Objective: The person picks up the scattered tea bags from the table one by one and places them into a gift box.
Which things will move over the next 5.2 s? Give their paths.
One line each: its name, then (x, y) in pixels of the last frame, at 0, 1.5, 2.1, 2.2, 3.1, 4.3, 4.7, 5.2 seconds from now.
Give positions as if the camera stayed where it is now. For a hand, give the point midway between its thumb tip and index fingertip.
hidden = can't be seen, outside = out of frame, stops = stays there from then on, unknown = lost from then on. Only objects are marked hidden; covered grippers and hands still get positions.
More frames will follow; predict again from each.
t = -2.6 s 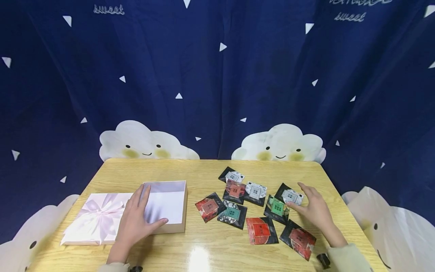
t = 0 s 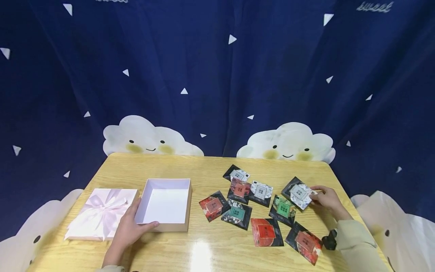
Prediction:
white and black tea bag: (298, 193) (275, 181) (253, 183) (249, 183) (219, 187) (176, 191) (169, 195) (170, 206)
right hand: (312, 193) (288, 179) (266, 179) (262, 179) (232, 182) (190, 183) (182, 187) (183, 189)

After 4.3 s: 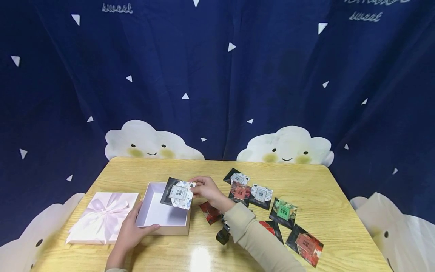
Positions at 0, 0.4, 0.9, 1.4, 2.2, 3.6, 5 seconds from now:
white and black tea bag: (177, 193) (171, 198) (171, 209) stops
right hand: (191, 186) (183, 190) (185, 192) (195, 190) (221, 189) (272, 193) (289, 209)

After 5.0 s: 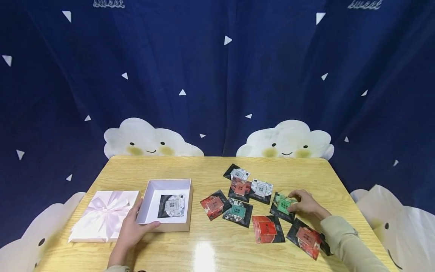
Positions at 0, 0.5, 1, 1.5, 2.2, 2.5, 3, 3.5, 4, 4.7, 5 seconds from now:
green and black tea bag: (283, 207) (284, 207) (287, 202) (286, 197) (278, 189) (273, 187) (262, 183) (250, 179) (240, 171) (222, 168) (211, 170)
right hand: (290, 203) (293, 202) (298, 194) (298, 189) (290, 182) (287, 181) (276, 177) (264, 172) (255, 164) (236, 161) (225, 163)

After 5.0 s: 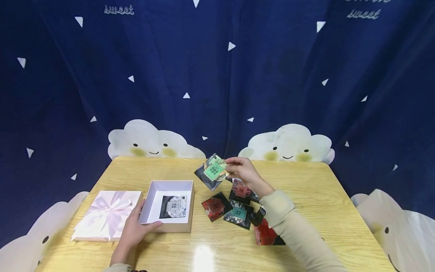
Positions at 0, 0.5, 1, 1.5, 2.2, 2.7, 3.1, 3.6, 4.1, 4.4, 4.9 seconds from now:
green and black tea bag: (213, 172) (195, 176) (180, 183) (169, 195) (170, 206) stops
right hand: (227, 165) (209, 169) (194, 177) (182, 186) (182, 189) (189, 191) (199, 191) (216, 191) (235, 195) (248, 197) (266, 202)

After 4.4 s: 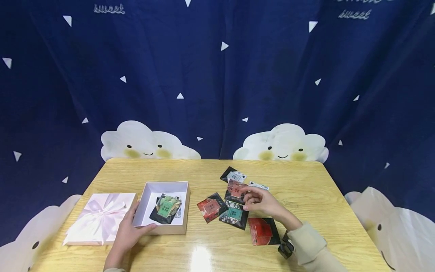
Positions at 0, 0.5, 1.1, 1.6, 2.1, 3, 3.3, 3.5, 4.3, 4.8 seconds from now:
red and black tea bag: (301, 240) (301, 240) (301, 240) (301, 240) (301, 240) (304, 239) (301, 233) (297, 229) (278, 216) (260, 209)
right hand: (244, 198) (262, 202) (281, 213) (293, 221) (293, 228) (300, 221) (299, 216) (297, 212) (280, 200) (264, 194)

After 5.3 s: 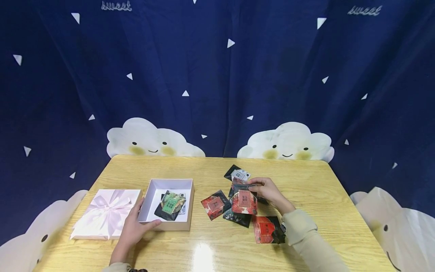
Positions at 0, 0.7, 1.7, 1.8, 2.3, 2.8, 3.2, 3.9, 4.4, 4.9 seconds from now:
red and black tea bag: (245, 198) (219, 193) (182, 197) (178, 199) (170, 210) stops
right hand: (249, 186) (226, 179) (189, 183) (187, 184) (189, 187) (206, 186) (222, 185) (246, 181) (258, 182) (264, 185)

